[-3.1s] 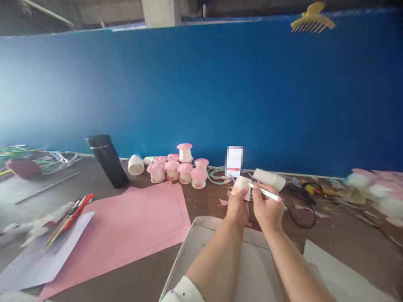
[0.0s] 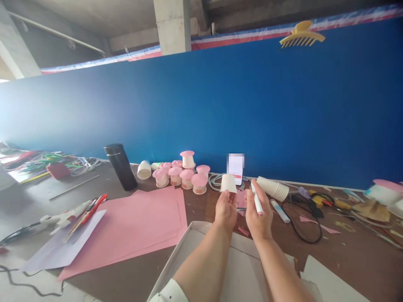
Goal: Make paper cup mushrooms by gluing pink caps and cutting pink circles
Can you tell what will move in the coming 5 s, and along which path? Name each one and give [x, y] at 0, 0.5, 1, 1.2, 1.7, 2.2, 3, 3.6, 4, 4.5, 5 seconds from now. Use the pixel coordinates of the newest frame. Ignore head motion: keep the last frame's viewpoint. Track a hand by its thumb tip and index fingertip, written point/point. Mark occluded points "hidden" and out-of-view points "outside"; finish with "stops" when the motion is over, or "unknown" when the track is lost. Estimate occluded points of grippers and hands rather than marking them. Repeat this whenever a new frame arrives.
white paper cup: [228, 184] [234, 183] [242, 184] stops
white marker with pink end: [257, 200] [253, 202] [256, 203] [257, 203] [257, 202] [258, 202] [259, 203] stops
left hand: [228, 190]/[228, 187] [236, 190]/[239, 190] [243, 192]/[246, 192] [244, 193]/[247, 192] [245, 193]/[248, 191] [245, 194]/[249, 191] [246, 194]/[250, 193] [248, 195]/[252, 195] [245, 193]/[249, 193] stops
right hand: [251, 192]/[253, 181] [242, 195]/[243, 192] [243, 195]/[245, 195] [244, 195]/[245, 194] [244, 195]/[246, 195] [245, 195]/[247, 195] [246, 195]/[248, 195] [247, 195]/[248, 195] stops

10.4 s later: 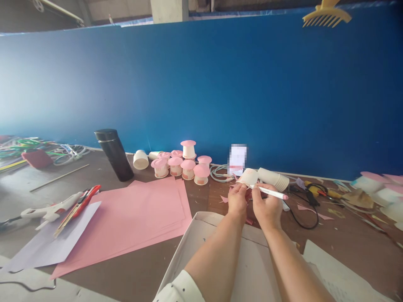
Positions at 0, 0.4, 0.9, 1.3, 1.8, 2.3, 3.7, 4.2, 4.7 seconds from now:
right hand: [255, 187]/[256, 186] [258, 186]/[258, 185] [255, 187]/[255, 186] [255, 187]/[255, 186] [256, 187]/[256, 186] [257, 186]/[258, 184] [263, 184]/[264, 183] [257, 184]/[258, 183] [255, 185]/[255, 183]

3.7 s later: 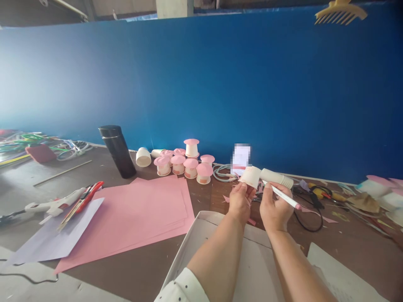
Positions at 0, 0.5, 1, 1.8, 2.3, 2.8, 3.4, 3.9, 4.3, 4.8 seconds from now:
white marker with pink end: [282, 195] [277, 192] [274, 192] [276, 192] [274, 191] [279, 192] [273, 191] [275, 192] [274, 191] [281, 193]
left hand: [246, 182]/[248, 181] [251, 182]/[254, 182] [254, 182]/[258, 183] [254, 183]/[258, 185] [253, 183]/[257, 185] [249, 181]/[250, 181] [251, 182]/[253, 184] [253, 182]/[256, 184] [256, 184]/[260, 189] [250, 181]/[252, 182]
right hand: [267, 185]/[268, 184] [261, 185]/[261, 184] [259, 185]/[259, 184] [261, 185]/[261, 183] [259, 185]/[260, 184] [263, 185]/[264, 183] [258, 185]/[259, 184] [259, 185]/[259, 184] [258, 185]/[259, 185] [265, 184]/[266, 183]

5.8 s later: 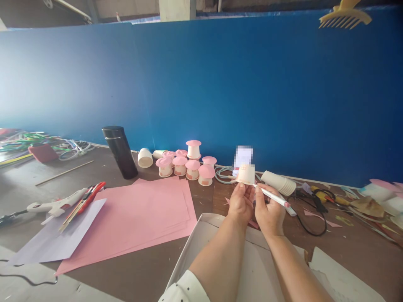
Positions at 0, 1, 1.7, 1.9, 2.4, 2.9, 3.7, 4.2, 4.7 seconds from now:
white paper cup: [246, 174] [251, 176] [251, 176] [252, 176] [252, 177] [252, 177] [246, 175] [247, 174] [228, 174]
white marker with pink end: [273, 196] [271, 197] [275, 197] [274, 197] [278, 198] [277, 197] [284, 196] [284, 198] [277, 196]
left hand: [244, 181]/[246, 180] [250, 184]/[253, 184] [249, 184]/[252, 183] [250, 184]/[252, 184] [249, 184]/[251, 183] [248, 185]/[251, 184] [241, 182]/[243, 180] [242, 182]/[244, 180] [226, 182]/[228, 181]
right hand: [259, 188]/[258, 185] [257, 189]/[257, 187] [260, 189]/[259, 187] [258, 189]/[258, 187] [262, 188]/[261, 186] [261, 188]/[261, 186] [268, 186]/[266, 186] [272, 186]/[269, 187] [265, 188]/[260, 190]

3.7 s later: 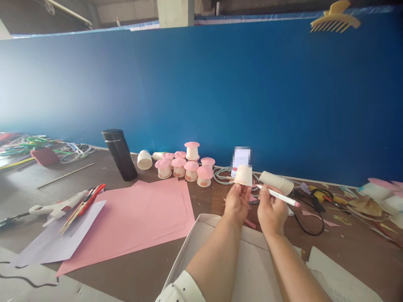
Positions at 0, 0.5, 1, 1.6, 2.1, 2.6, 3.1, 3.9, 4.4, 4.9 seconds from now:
white paper cup: [244, 175] [244, 174] [226, 175] [224, 181] [225, 182] [226, 184] [226, 191] [219, 192] [214, 192] [215, 194]
white marker with pink end: [280, 196] [281, 198] [274, 196] [271, 200] [297, 210] [295, 211] [294, 209] [291, 207] [292, 206] [288, 203]
pink marker cap: [251, 224] [251, 224] [251, 224] [251, 224] [251, 224] [251, 224] [251, 224] [251, 224] [251, 224] [247, 213]
left hand: [239, 182]/[241, 181] [240, 182]/[241, 180] [223, 183]/[226, 182] [219, 192]/[222, 190] [220, 193]/[222, 191] [221, 192]/[225, 192] [225, 196]/[226, 197] unknown
right hand: [264, 186]/[263, 186] [269, 186]/[266, 187] [263, 188]/[258, 190] [261, 192]/[256, 194] [286, 195]/[281, 200] [286, 200]/[284, 202] [286, 197]/[281, 199] [283, 196]/[279, 199] [282, 195]/[278, 197] [277, 194]/[272, 196]

